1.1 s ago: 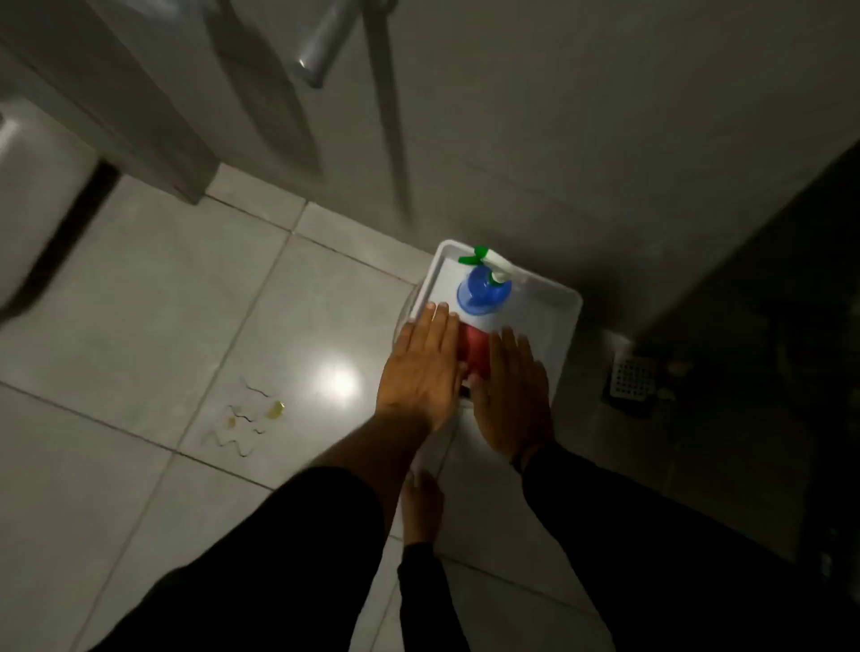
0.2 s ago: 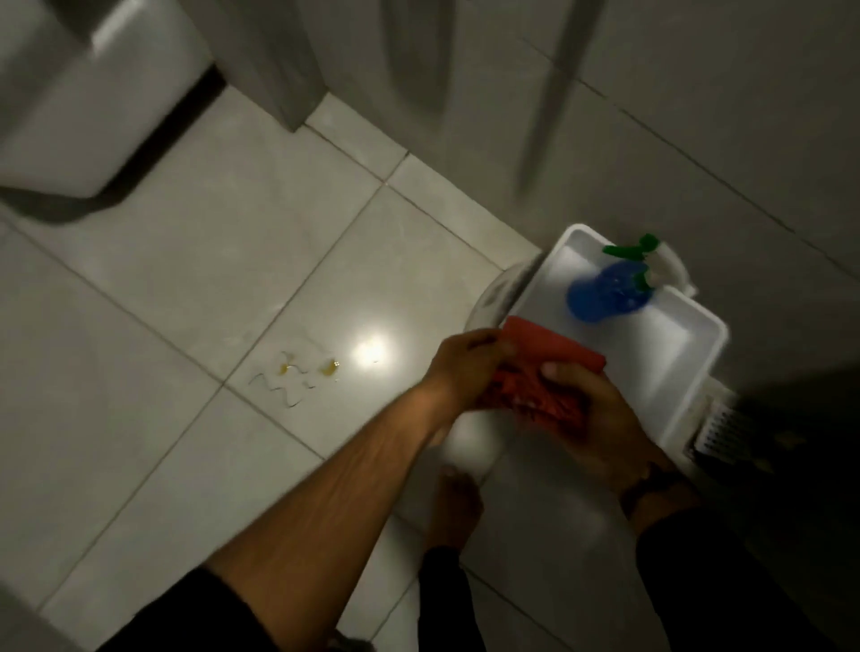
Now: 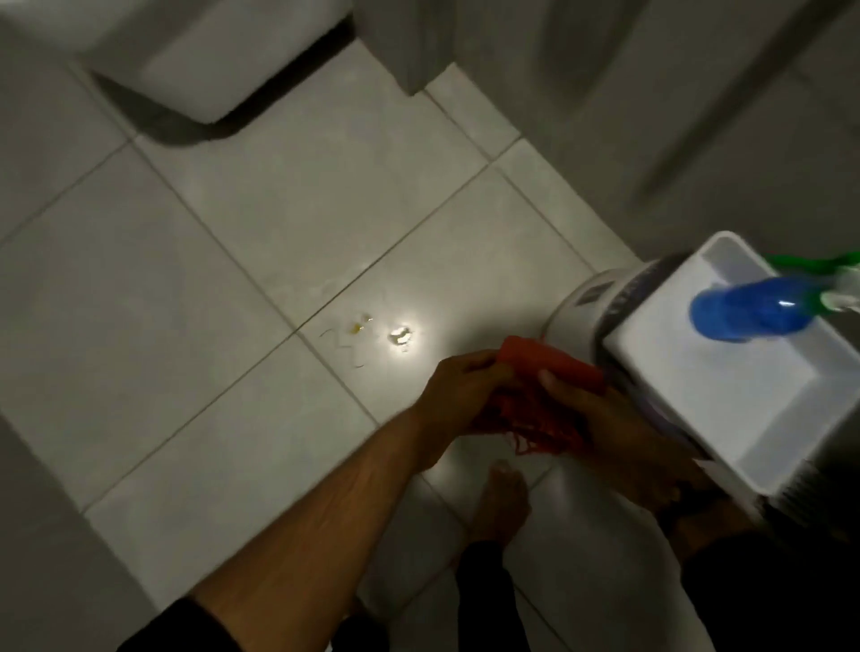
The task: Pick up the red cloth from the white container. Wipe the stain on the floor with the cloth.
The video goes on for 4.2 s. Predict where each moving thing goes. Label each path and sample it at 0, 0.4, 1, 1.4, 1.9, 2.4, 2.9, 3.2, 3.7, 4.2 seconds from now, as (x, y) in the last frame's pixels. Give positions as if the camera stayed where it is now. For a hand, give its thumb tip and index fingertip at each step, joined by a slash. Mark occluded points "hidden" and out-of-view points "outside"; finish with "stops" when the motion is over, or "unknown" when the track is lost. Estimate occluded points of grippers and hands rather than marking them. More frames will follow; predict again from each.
red cloth: (540, 393) (381, 333) (316, 337) (326, 335) (370, 363) (383, 326) (327, 355) (379, 321) (418, 353) (382, 425)
left hand: (512, 371)/(519, 360) (317, 394)/(287, 380) (302, 380)/(278, 358) stops
right hand: (534, 375)/(514, 350) (368, 335)/(376, 306) (313, 363)/(302, 328) (322, 368)/(315, 331) (353, 376)/(351, 341) (377, 338)/(381, 305) (319, 371)/(307, 339) (355, 330)/(363, 298) (403, 364)/(407, 337) (377, 428)/(364, 400)

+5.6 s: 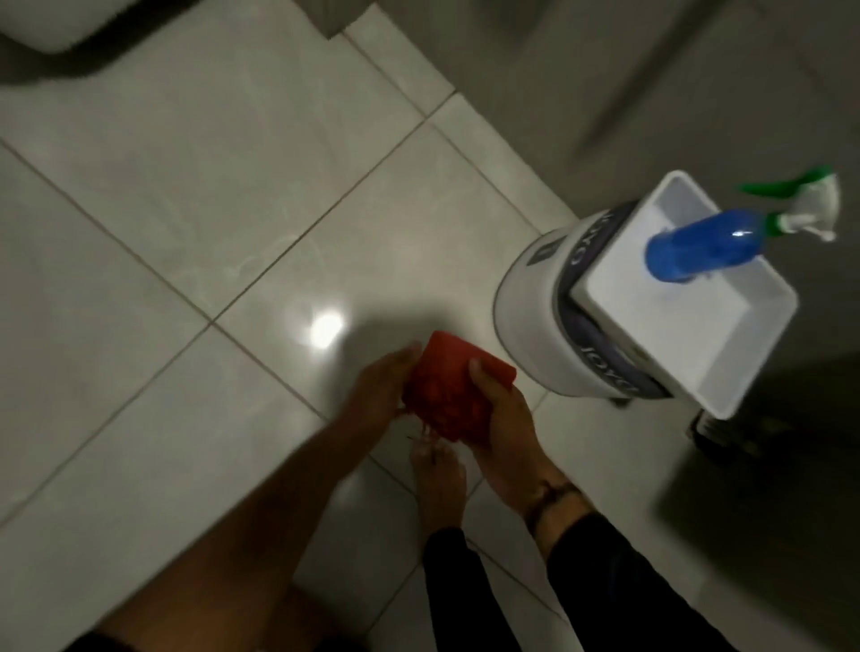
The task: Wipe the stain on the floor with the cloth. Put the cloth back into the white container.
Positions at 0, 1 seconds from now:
red cloth: (456, 386) (643, 315)
left hand: (430, 353)/(437, 356) (634, 303)/(618, 270)
right hand: (480, 363)/(461, 363) (652, 317)/(671, 326)

